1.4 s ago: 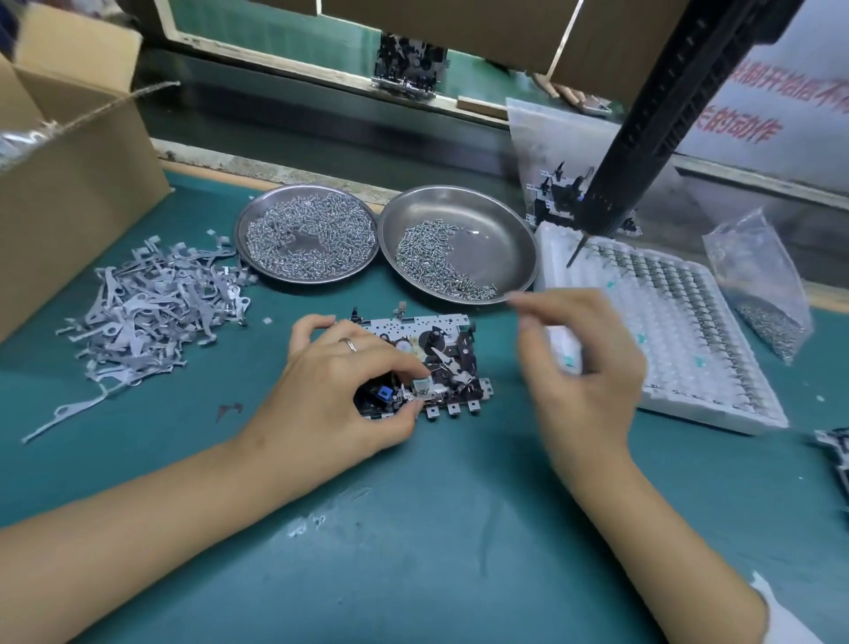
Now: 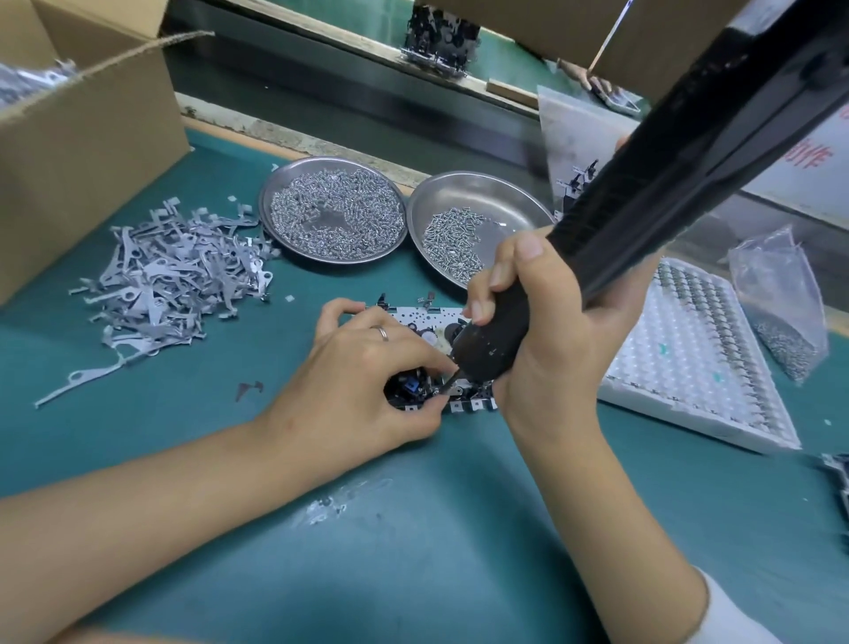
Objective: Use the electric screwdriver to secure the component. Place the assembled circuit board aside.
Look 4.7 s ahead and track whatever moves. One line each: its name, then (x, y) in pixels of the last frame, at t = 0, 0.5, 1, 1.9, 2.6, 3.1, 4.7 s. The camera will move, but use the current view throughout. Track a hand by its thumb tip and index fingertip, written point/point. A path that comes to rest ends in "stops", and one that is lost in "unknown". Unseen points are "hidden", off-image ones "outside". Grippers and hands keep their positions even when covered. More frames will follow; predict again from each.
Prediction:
black and silver circuit board assembly: (427, 359) (425, 359) (424, 359) (433, 360) (436, 365) (586, 507) outside
black and silver circuit board assembly: (578, 190) (578, 190) (578, 190) (578, 190) (578, 190) (578, 190) (663, 156)
black electric screwdriver: (657, 179) (653, 181) (649, 188) (678, 185) outside stops
left hand: (455, 399)/(452, 381) (449, 402)/(452, 380) (448, 401)/(447, 379) (448, 404)/(455, 377) (407, 276)/(426, 255) (363, 251)/(385, 244) (572, 173)/(586, 146)
right hand: (517, 235)/(565, 223) (515, 235)/(546, 216) (507, 240)/(552, 229) (529, 229)/(579, 217) (490, 338)/(487, 303) (505, 570)/(503, 549) (557, 338)/(581, 276)

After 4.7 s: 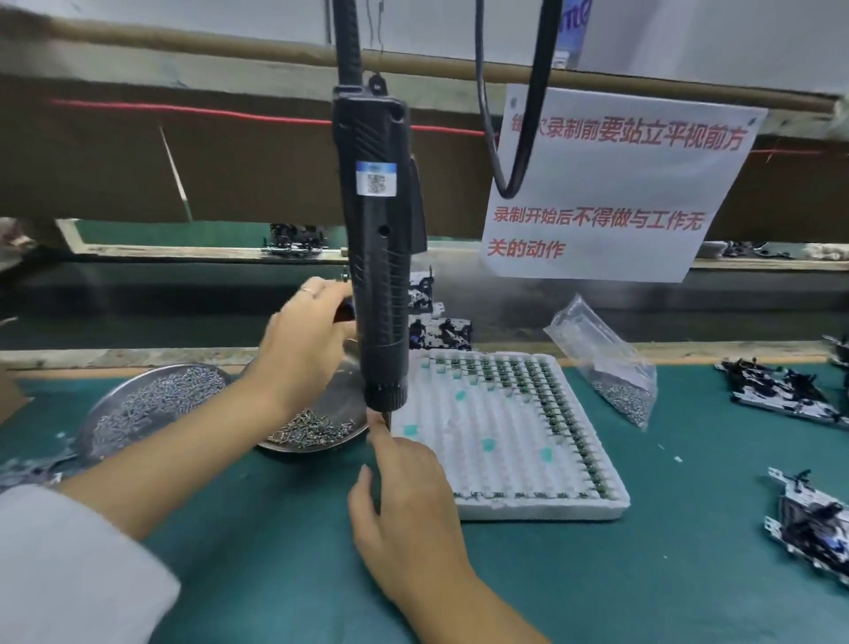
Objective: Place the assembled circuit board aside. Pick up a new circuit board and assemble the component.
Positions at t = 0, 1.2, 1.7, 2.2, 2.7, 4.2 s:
black and silver circuit board assembly: (409, 292) (251, 538) (252, 538) (233, 549) stops
small gray metal lever: hidden hidden outside (149, 507) (292, 521) (280, 533)
left hand: (342, 326)/(348, 302) (19, 535)/(23, 520) outside/(5, 470) (157, 508)/(163, 450) (242, 495)/(247, 456) (242, 555)/(243, 532)
right hand: (357, 475)/(365, 410) (262, 597)/(260, 552) (260, 596)/(257, 554) (208, 566)/(219, 499) (240, 522)/(227, 516) (262, 547)/(246, 530)

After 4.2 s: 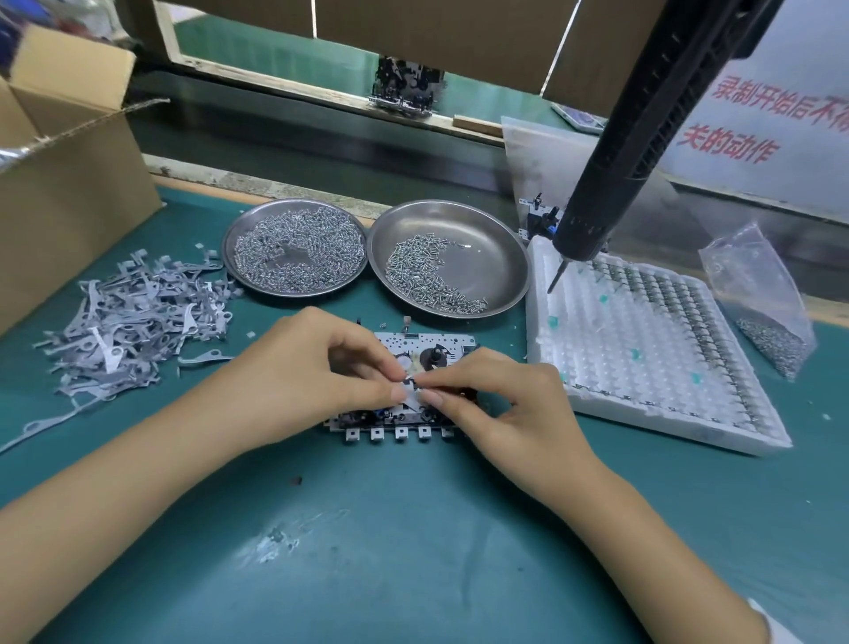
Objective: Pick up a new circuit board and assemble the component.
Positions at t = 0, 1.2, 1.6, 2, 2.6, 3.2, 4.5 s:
small gray metal lever: (415, 386) (448, 382) stops
left hand: (414, 394)/(416, 373) (316, 254)/(315, 253) (329, 251)/(325, 250) (328, 265)/(327, 260) (315, 265)/(320, 262) (321, 259)/(325, 246) (329, 256)/(330, 258)
right hand: (427, 393)/(412, 374) (452, 295)/(443, 293) (468, 269)/(454, 257) (466, 274)/(455, 263) (452, 286)/(456, 276) (463, 280)/(453, 272) (482, 328)/(491, 312)

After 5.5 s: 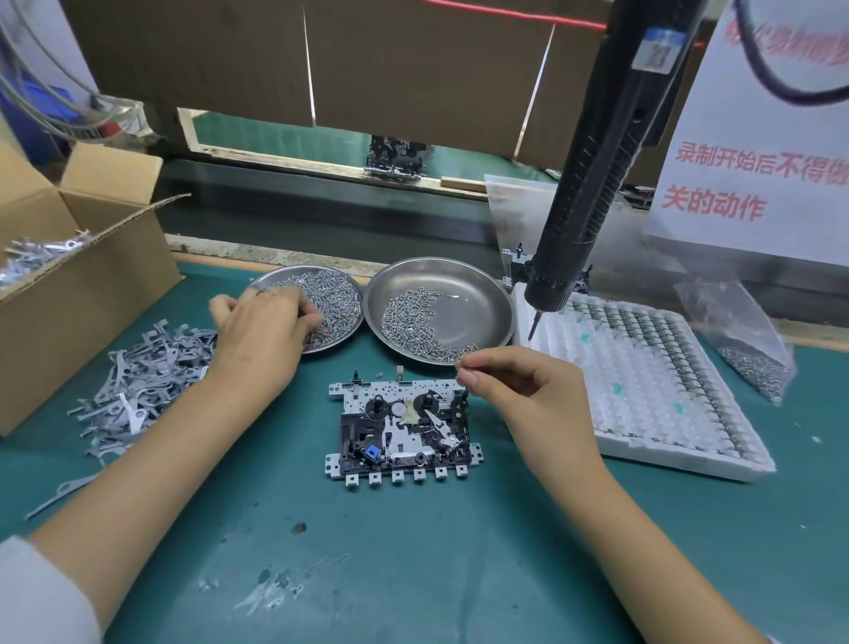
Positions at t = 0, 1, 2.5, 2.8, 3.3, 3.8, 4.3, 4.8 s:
tiny silver screw: (458, 368) (442, 365) hidden (440, 379) (443, 381) (456, 363) (449, 365) (448, 372)
left hand: (316, 299)/(311, 311) (444, 363)/(441, 325) (410, 357)/(445, 345) (431, 364)/(436, 323) (412, 373)/(428, 333) (455, 367)/(423, 315) (456, 370)/(430, 304) (455, 379)/(435, 301)
right hand: (459, 376)/(458, 364) (449, 383)/(430, 361) (435, 388)/(432, 405) (456, 381)/(438, 379) (471, 397)/(448, 379) (456, 366)/(447, 381) (472, 377)/(455, 360) (483, 400)/(452, 366)

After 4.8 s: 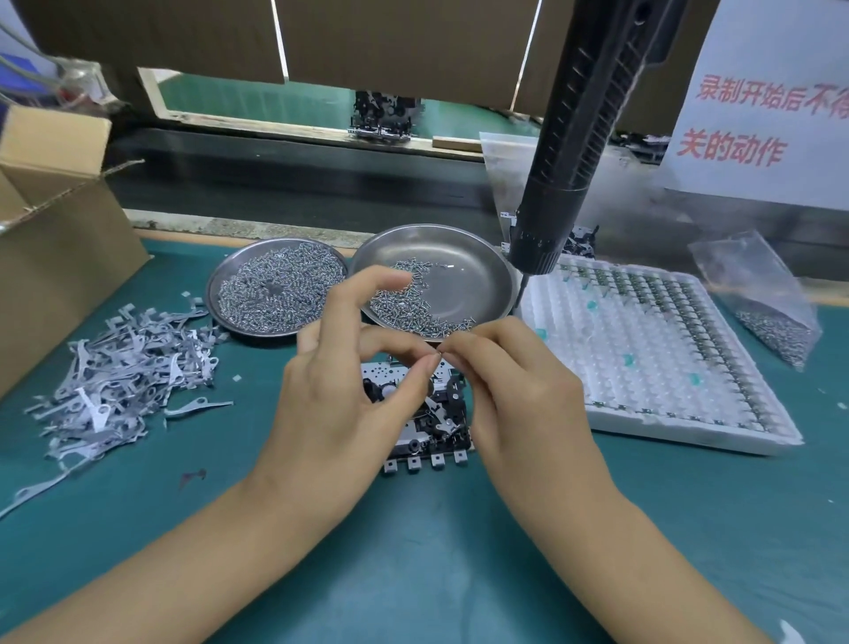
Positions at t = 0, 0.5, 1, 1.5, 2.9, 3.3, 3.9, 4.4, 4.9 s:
left hand: (446, 360)/(418, 271) (444, 364)/(419, 278) (296, 296)/(307, 294) (432, 364)/(446, 328) (455, 374)/(452, 340) (454, 372)/(461, 341) (384, 320)/(401, 304) (368, 310)/(375, 295) (338, 296)/(346, 284)
right hand: (480, 381)/(445, 345) (474, 382)/(451, 355) (443, 355)/(439, 364) (427, 362)/(420, 368) (455, 348)/(438, 325) (455, 351)/(438, 340) (736, 364)/(689, 344) (738, 338)/(710, 330) (490, 446)/(476, 441)

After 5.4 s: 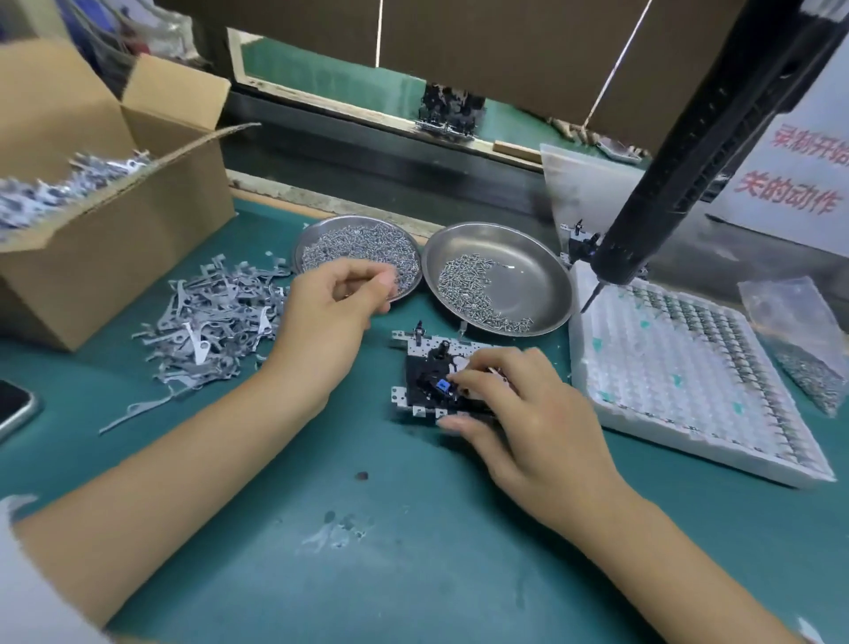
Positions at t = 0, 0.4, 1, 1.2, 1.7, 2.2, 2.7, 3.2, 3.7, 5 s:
black and silver circuit board assembly: (451, 378) (489, 340) (461, 395) (469, 407) stops
left hand: (389, 271)/(396, 268) (420, 387)/(435, 370) (409, 323)/(418, 314) (472, 349)/(477, 333) (523, 362)/(534, 338) (552, 371)/(538, 328) (508, 359)/(527, 342) (499, 354)/(523, 340) (514, 362)/(531, 338) (512, 361)/(526, 339)
right hand: (444, 411)/(459, 379) (488, 347)/(483, 328) (449, 443)/(464, 403) (487, 379)/(471, 371) (525, 378)/(500, 370) (549, 368)/(505, 364) (537, 366)/(497, 368) (538, 363)/(505, 373) (538, 362)/(500, 369) (542, 372)/(521, 343)

